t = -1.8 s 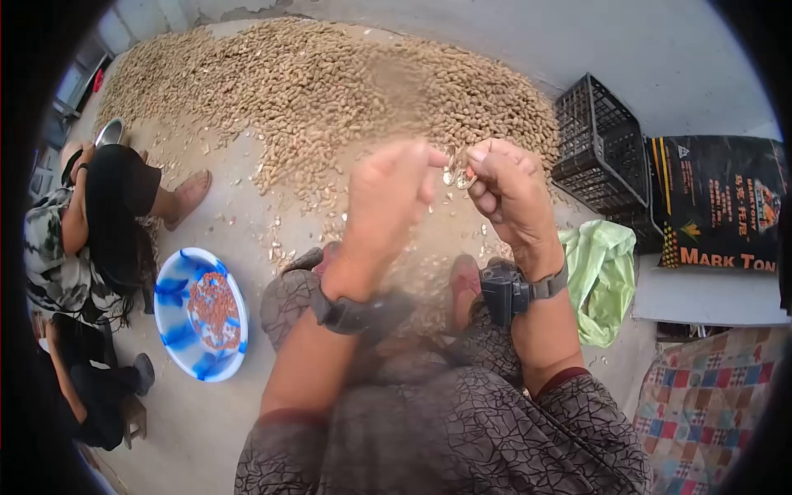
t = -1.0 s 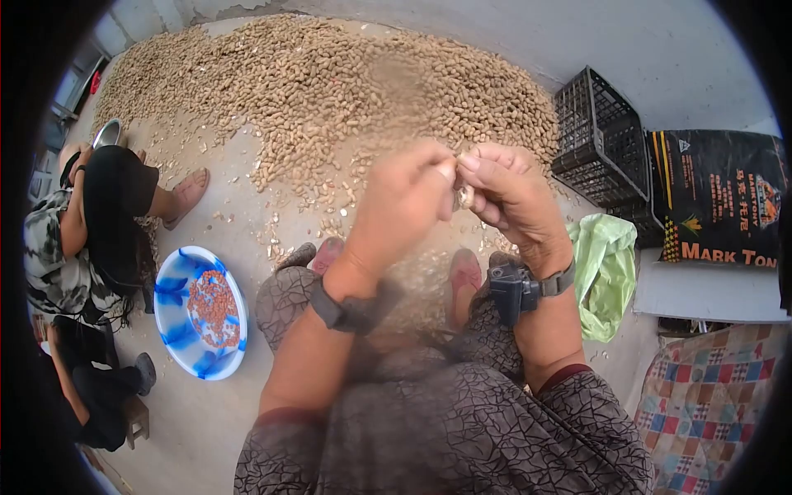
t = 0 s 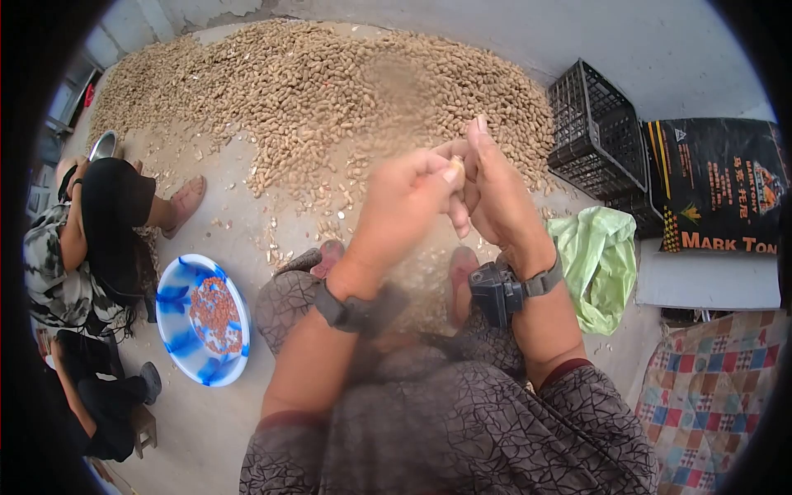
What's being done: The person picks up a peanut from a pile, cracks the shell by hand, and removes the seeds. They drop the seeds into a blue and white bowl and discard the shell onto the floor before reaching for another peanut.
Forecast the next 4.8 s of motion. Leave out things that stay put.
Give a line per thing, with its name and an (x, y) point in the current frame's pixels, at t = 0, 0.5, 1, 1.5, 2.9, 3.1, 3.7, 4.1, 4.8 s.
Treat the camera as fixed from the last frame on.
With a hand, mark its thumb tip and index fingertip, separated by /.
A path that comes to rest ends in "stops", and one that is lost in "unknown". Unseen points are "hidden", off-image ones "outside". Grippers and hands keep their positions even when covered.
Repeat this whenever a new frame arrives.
peanut in its shell: (457, 172) (447, 157) (452, 155) (462, 160) (419, 160) (420, 160) (430, 165) (452, 155) (425, 160)
left hand: (456, 174)/(464, 184) (432, 155)/(458, 154) (449, 161)/(468, 144) (444, 184)/(476, 159) (408, 154)/(425, 146) (408, 155)/(427, 147) (412, 150)/(441, 137) (442, 151)/(450, 168) (399, 139)/(432, 170)
right hand: (474, 121)/(435, 169) (458, 153)/(440, 160) (453, 156)/(420, 156) (452, 164)/(429, 165) (432, 152)/(427, 167) (437, 151)/(434, 162) (462, 144)/(442, 150) (461, 147)/(460, 163) (458, 153)/(448, 164)

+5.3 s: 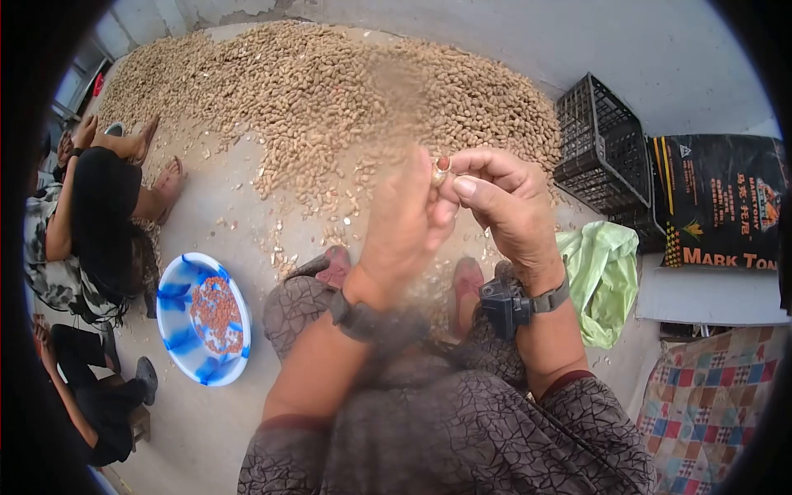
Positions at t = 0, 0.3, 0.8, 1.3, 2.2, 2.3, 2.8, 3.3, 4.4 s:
peanut in its shell: (441, 170) (454, 167) (445, 176) (451, 171) (465, 172) (468, 172) (472, 183) (477, 193) hidden
left hand: (411, 145)/(452, 192) (432, 148)/(454, 175) (411, 153)/(444, 175) (434, 167)/(448, 160) (450, 167)/(466, 183) (452, 167)/(469, 181) (445, 169)/(466, 189) (447, 158)/(474, 199) (464, 195)/(458, 221)
right hand: (463, 181)/(452, 167) (462, 179)/(460, 173) (461, 181)/(460, 174) (468, 165)/(461, 161) (466, 185)/(473, 162) (469, 183)/(476, 158) (460, 196)/(459, 177) (463, 199)/(476, 215) (459, 212)/(467, 213)

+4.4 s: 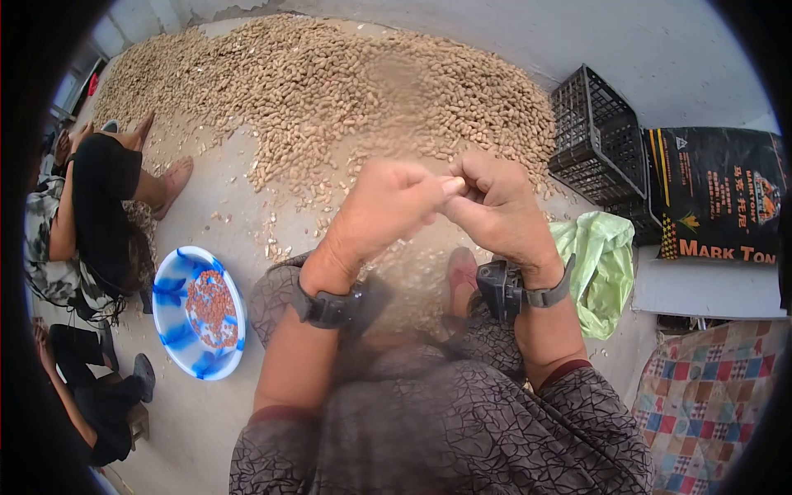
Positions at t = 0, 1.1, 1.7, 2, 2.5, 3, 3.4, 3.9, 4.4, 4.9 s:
peanut in its shell: hidden (435, 182) (421, 165) (419, 168) (428, 177) (435, 192) (442, 181) (428, 169) (435, 177) (427, 178)
left hand: (451, 175)/(446, 202) (419, 179)/(426, 194) (410, 168)/(412, 180) (406, 153)/(415, 172) (425, 174)/(420, 203) (425, 194)/(427, 211) (418, 172)/(410, 182) (417, 167)/(429, 194) (429, 185)/(444, 192) (424, 181)/(437, 187)
right hand: (447, 193)/(455, 194) (444, 182)/(433, 171) (421, 168)/(420, 166) (433, 163)/(421, 154) (432, 189)/(431, 180) (447, 181)/(445, 188) (453, 171)/(448, 174) (432, 175)/(432, 175) (444, 181)/(444, 181) (443, 180)/(439, 178)

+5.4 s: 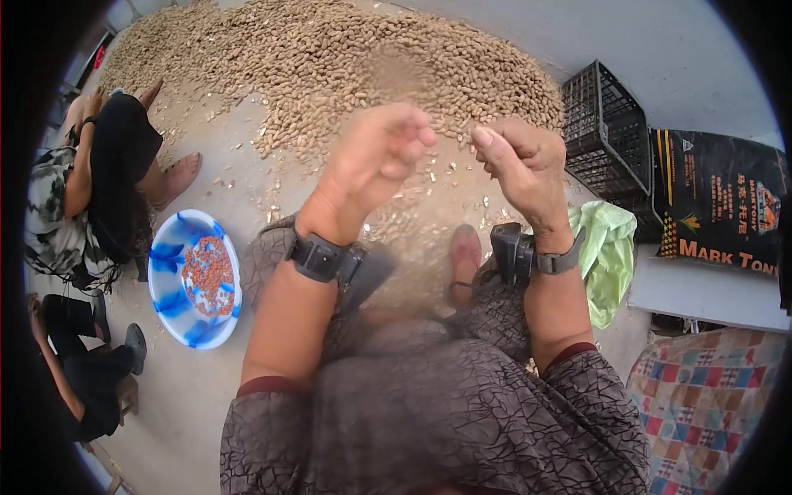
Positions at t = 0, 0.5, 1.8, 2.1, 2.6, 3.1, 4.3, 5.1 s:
left hand: (411, 105)/(421, 120) (172, 138)/(177, 143) (166, 268)/(171, 269) (136, 212)/(144, 208) (227, 105)/(262, 97) (273, 86)/(282, 91) (302, 96)/(323, 110) (333, 84)/(330, 98)
right hand: (478, 137)/(488, 158) (446, 149)/(449, 167) (479, 189)/(481, 205) (458, 158)/(461, 171) (409, 147)/(411, 155) (391, 155)/(393, 160) (342, 103)/(344, 101) (430, 123)/(430, 116)

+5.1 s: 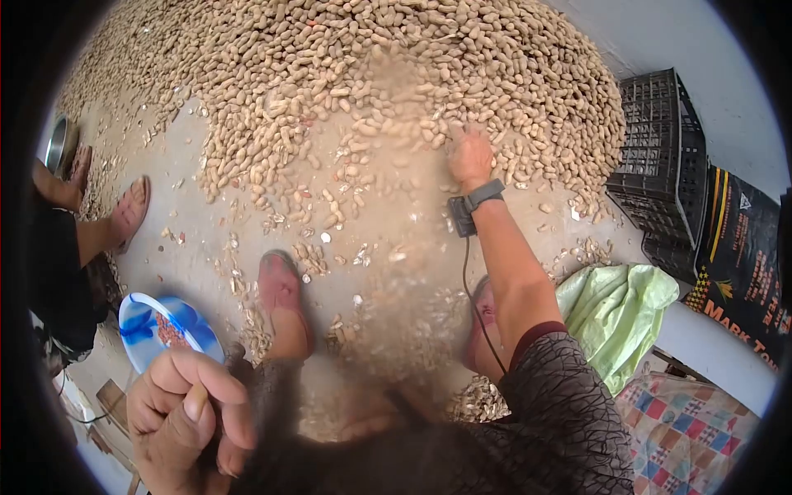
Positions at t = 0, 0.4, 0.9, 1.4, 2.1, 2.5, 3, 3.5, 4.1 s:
handful of peanuts: hidden (449, 186) hidden hidden (439, 178) (432, 179) (434, 202) (437, 232) outside
left hand: (196, 386)/(214, 385) (203, 411)/(223, 405) (194, 412)/(238, 438) (228, 419)/(269, 437) (213, 420)/(249, 438) (204, 429)/(245, 447) (213, 446)/(257, 466) outside outside
right hand: (452, 144)/(452, 130) (449, 173)/(447, 173) (424, 151)/(437, 151) (423, 158)/(432, 155) (447, 157)/(441, 163) (423, 165)/(425, 173) (407, 189)/(413, 187) (427, 205)/(416, 208) outside

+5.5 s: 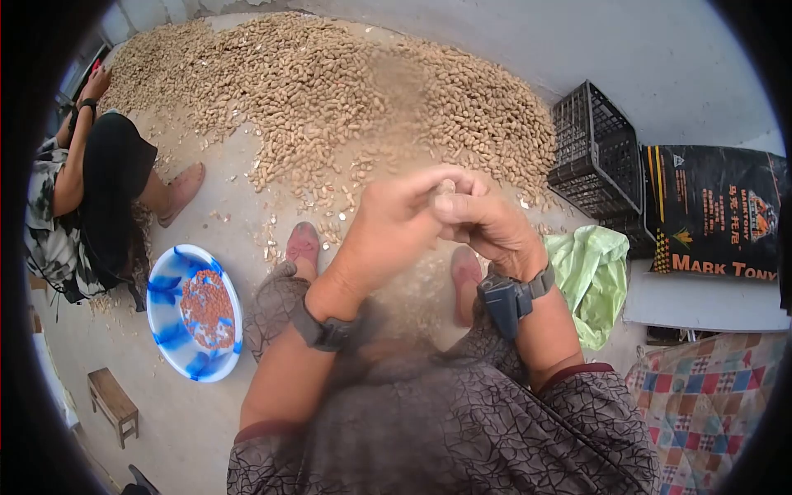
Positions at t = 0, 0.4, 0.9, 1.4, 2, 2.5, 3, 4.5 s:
handful of peanuts: hidden hidden (477, 209) (478, 219) hidden hidden hidden (486, 232)
peanut in its shell: (445, 189) (452, 195) (453, 161) (459, 174) (450, 172) (452, 175) (463, 173) (463, 197)
left hand: (458, 204)/(474, 192) (470, 211)/(478, 195) (462, 170)/(477, 157) (456, 176)/(474, 167) (438, 163)/(456, 170) (431, 155)/(442, 179) (443, 152)/(456, 177) (418, 167)/(438, 178)
right hand: (451, 195)/(412, 193) (453, 189)/(431, 195) (478, 160)/(461, 178) (470, 178)/(459, 182) (471, 175)/(457, 171) (467, 186)/(466, 178) (480, 177)/(477, 176) (473, 189)/(461, 206)

